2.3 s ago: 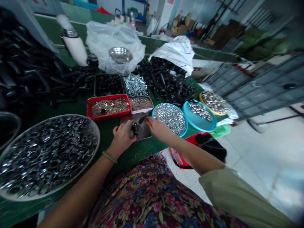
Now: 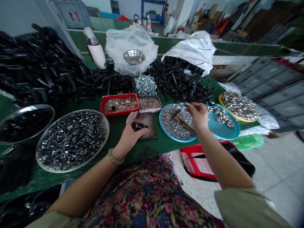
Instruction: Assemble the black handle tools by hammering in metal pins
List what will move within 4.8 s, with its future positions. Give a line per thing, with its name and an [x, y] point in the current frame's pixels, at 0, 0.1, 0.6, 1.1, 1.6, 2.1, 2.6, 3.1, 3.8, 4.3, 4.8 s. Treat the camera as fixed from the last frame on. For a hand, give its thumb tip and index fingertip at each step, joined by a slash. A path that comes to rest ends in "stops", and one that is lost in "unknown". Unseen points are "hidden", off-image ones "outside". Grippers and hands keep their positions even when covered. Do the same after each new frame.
black curved handle: [138, 127] [137, 126] [137, 124] [140, 124] [142, 126] [140, 122] [138, 138] [130, 139] [133, 139] [127, 125] [135, 131]
silver metal sleeve: [182, 104] [179, 99] [171, 106] [148, 122] [143, 116] [137, 111] [139, 119] [139, 125] [138, 123] [137, 121] [144, 124]
black hooked lever: hidden hidden hidden hidden hidden [178, 93] [163, 128] [159, 144] [141, 151] [137, 117] [135, 122]
left hand: [147, 128]/[137, 114] [147, 127]/[137, 113] [145, 124]/[136, 112] [148, 126]/[141, 108] [149, 125]/[150, 121] [140, 113]/[141, 113] [141, 121]/[140, 122] [138, 130]/[139, 127] [138, 132]/[138, 131] [128, 127]/[131, 121] [125, 102]/[127, 101]
right hand: [191, 105]/[194, 104] [186, 102]/[188, 102] [174, 104]/[175, 104] [148, 123]/[149, 120] [149, 120]/[145, 118] [178, 93]/[176, 92] [163, 102]/[160, 112] [137, 119]/[143, 130] [141, 124]/[142, 134] [128, 104]/[131, 106] [133, 101]/[131, 100]

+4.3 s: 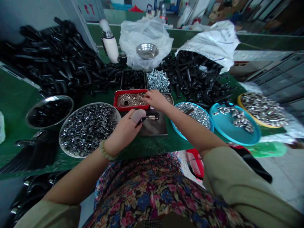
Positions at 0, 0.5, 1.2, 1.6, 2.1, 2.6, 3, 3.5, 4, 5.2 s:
wooden-handled hammer: [190, 112] [190, 112] [190, 112] [190, 112] [194, 121] [167, 116] [191, 117] [200, 111] stops
black curved handle: [142, 120] [147, 126] [147, 126] [150, 127] [152, 128] [152, 127] [152, 127] [155, 129] stops
silver metal sleeve: [152, 117] [157, 120] [157, 120] [157, 122] [157, 122] [157, 122] [157, 122] [152, 117] [152, 117] hidden
black hooked lever: [152, 113] [148, 118] [148, 118] [153, 117] [156, 117] [156, 118] [152, 117] [152, 122] [149, 124] hidden
left hand: [144, 123]/[146, 117] [139, 98]/[141, 96] [144, 100]/[145, 100] [149, 121]/[151, 118] [152, 122]/[152, 122] [148, 127]/[152, 119] [148, 127]/[153, 121] [148, 123]/[145, 126] [161, 98]/[160, 100] [150, 121]/[150, 122]
right hand: [143, 99]/[145, 101] [147, 97]/[145, 96] [158, 117]/[160, 117] [170, 120]/[169, 113] [192, 125]/[192, 120] [170, 125]/[166, 116] [195, 126]/[196, 117] [166, 101]/[167, 101] [162, 104]/[162, 105] [154, 116]/[153, 117]

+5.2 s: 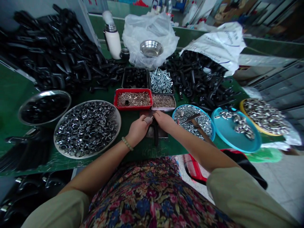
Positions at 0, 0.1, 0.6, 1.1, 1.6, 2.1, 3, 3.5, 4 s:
wooden-handled hammer: [204, 135] [204, 135] [199, 128] [173, 116] [168, 115] [170, 122] [182, 123] [180, 125] [171, 129]
black hooked lever: hidden hidden [157, 122] [158, 121] [157, 121] [148, 127] [148, 127] [159, 121] [158, 121]
left hand: [150, 123]/[150, 124] [150, 123]/[150, 124] [151, 129]/[151, 127] [149, 131]/[151, 128] [150, 131]/[151, 129] [158, 99]/[158, 101] [163, 101]/[163, 101] [156, 123]/[153, 123] [151, 132]/[154, 125]
right hand: [155, 118]/[153, 118] [155, 117]/[153, 116] [199, 132]/[201, 128] [170, 124]/[168, 112] [168, 123]/[165, 112] [171, 129]/[169, 118] [180, 130]/[180, 121] [178, 133]/[177, 123] [172, 135]/[170, 123]

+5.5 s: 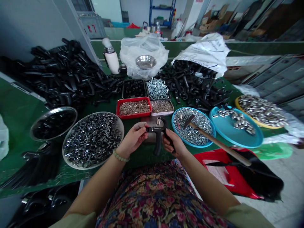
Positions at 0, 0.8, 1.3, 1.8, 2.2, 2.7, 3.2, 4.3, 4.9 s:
black curved handle: [157, 137] [146, 131] [10, 177] hidden hidden hidden hidden hidden hidden
silver metal sleeve: [159, 122] [141, 123] [4, 164] hidden hidden hidden hidden hidden hidden
black hooked lever: [164, 129] [148, 123] [27, 165] hidden hidden hidden hidden hidden hidden
silver bolt: hidden hidden hidden hidden [169, 104] [160, 114] [154, 134] [153, 127] [200, 117]
small black bushing: hidden hidden hidden hidden hidden [156, 111] [152, 135] [157, 133] [201, 123]
left hand: [147, 128]/[146, 126] [146, 139]/[145, 132] [9, 171]/[14, 166] [41, 134]/[36, 128] [136, 92]/[134, 91] [154, 109]/[155, 106] [152, 135]/[152, 130] [155, 130]/[151, 123] [185, 102]/[186, 100]
right hand: [166, 129]/[166, 134] [145, 132]/[144, 130] unknown

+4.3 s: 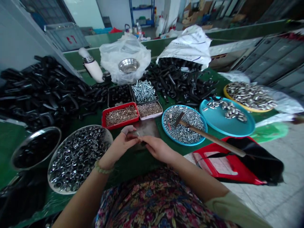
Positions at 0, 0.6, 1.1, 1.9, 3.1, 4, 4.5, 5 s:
silver bolt: [138, 135] [186, 116] [188, 116] [159, 135] [143, 134] [145, 137] [150, 133] [143, 141]
small black bushing: [142, 141] [188, 122] [190, 122] [165, 138] [149, 137] [151, 139] [156, 138] [153, 143]
small silver nut: hidden hidden hidden [153, 133] [141, 132] [147, 133] [150, 133] [142, 140]
left hand: [139, 138]/[136, 130] [171, 101]/[172, 99] [173, 98]/[174, 97] [155, 135]/[156, 131] [133, 132]/[139, 122] [128, 132]/[142, 122] [95, 106]/[89, 108] unknown
right hand: [147, 146]/[138, 140] [189, 126]/[186, 119] [192, 125]/[189, 119] [165, 140]/[159, 136] [149, 139]/[149, 135] [152, 140]/[151, 136] [157, 139]/[156, 134] [154, 148]/[142, 145]

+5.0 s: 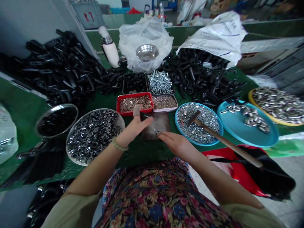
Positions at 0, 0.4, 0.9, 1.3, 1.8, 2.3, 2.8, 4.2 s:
wooden-handled hammer: [221, 139] [221, 139] [221, 139] [221, 139] [221, 139] [221, 139] [221, 139] [223, 147]
silver bolt: [157, 132] [158, 130] [159, 141] hidden hidden hidden hidden hidden
small black bushing: [169, 136] [166, 139] [163, 144] [164, 143] hidden hidden hidden hidden
black curved handle: hidden [146, 127] [153, 135] [154, 137] [150, 129] [153, 128] [154, 128] [153, 122]
right hand: [167, 141]/[157, 136] [167, 142]/[157, 136] [165, 146]/[160, 142] [165, 144]/[164, 135] [147, 106]/[148, 106] [146, 102]/[140, 101] [157, 120]/[156, 121] [201, 128]/[202, 121]

